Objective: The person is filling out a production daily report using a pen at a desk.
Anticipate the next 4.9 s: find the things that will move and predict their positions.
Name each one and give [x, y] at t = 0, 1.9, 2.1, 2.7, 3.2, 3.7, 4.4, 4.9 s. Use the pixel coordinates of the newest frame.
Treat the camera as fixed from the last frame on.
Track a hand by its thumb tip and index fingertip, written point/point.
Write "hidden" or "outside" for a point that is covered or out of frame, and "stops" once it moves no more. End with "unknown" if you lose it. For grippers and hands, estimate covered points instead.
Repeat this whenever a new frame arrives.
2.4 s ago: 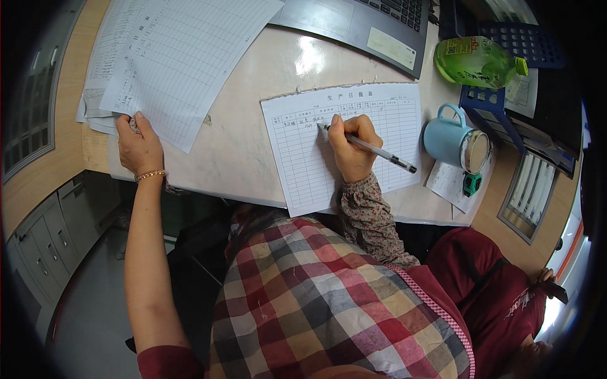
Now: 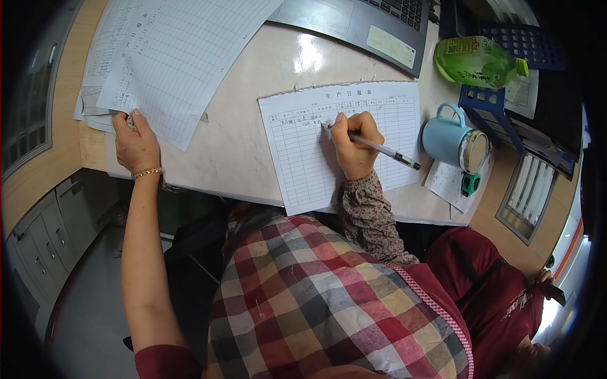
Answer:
clear pen with black tip: [374, 146] [387, 141] [387, 140] [387, 142] [384, 142] [388, 145] [385, 144] [391, 148]
right hand: [337, 117]/[348, 133] [353, 113]/[361, 128] [352, 112]/[360, 128] [349, 114]/[357, 129] [348, 114]/[358, 130] [357, 114]/[363, 129] [352, 114]/[359, 131] [358, 114]/[365, 131]

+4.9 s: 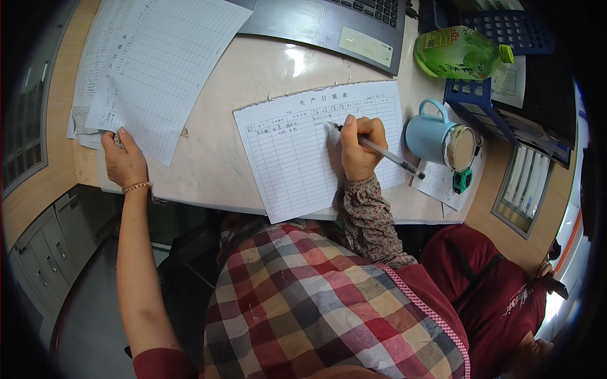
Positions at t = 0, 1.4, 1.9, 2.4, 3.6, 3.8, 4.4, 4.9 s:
clear pen with black tip: [378, 150] [378, 143] [377, 145] [377, 145] [399, 139] stops
right hand: [344, 118]/[352, 134] [344, 116]/[352, 131] [345, 115]/[352, 132] [345, 115]/[354, 132] [370, 112]/[375, 127] stops

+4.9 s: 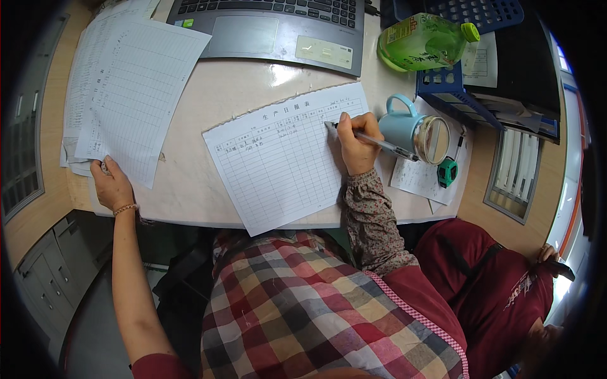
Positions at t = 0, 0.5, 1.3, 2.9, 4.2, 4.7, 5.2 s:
clear pen with black tip: [374, 141] [374, 142] [368, 144] [362, 148] [367, 148] [376, 132] [375, 139]
production daily report form with torn top edge: [285, 158] [285, 158] [265, 166] stops
right hand: [342, 116]/[350, 130] [342, 116]/[351, 131] [334, 121]/[342, 134] [325, 124]/[335, 137] [334, 121]/[342, 135] [345, 111]/[353, 126] [344, 114]/[352, 129]

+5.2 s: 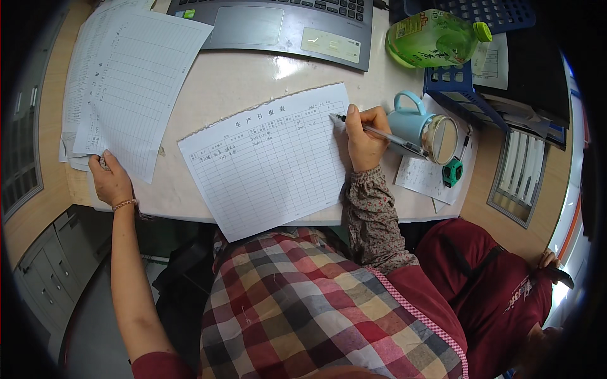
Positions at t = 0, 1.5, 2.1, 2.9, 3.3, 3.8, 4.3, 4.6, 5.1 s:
clear pen with black tip: [381, 135] [387, 141] [359, 157] [326, 172] [325, 173] [319, 173] [319, 171] stops
filled-in reference form sheet: [141, 90] [143, 90] [157, 93] [161, 98] [164, 100] stops
production daily report form with torn top edge: [265, 161] [265, 161] [288, 152] [285, 157] stops
left hand: [106, 151]/[98, 156] [109, 150]/[102, 154] [126, 141]/[119, 145] [128, 144]/[121, 149] stops
right hand: [350, 108]/[357, 123] [360, 110]/[365, 125] [328, 136]/[338, 146] [284, 152]/[299, 163] [285, 153]/[299, 163] [277, 154]/[291, 163] [276, 150]/[289, 160] stops

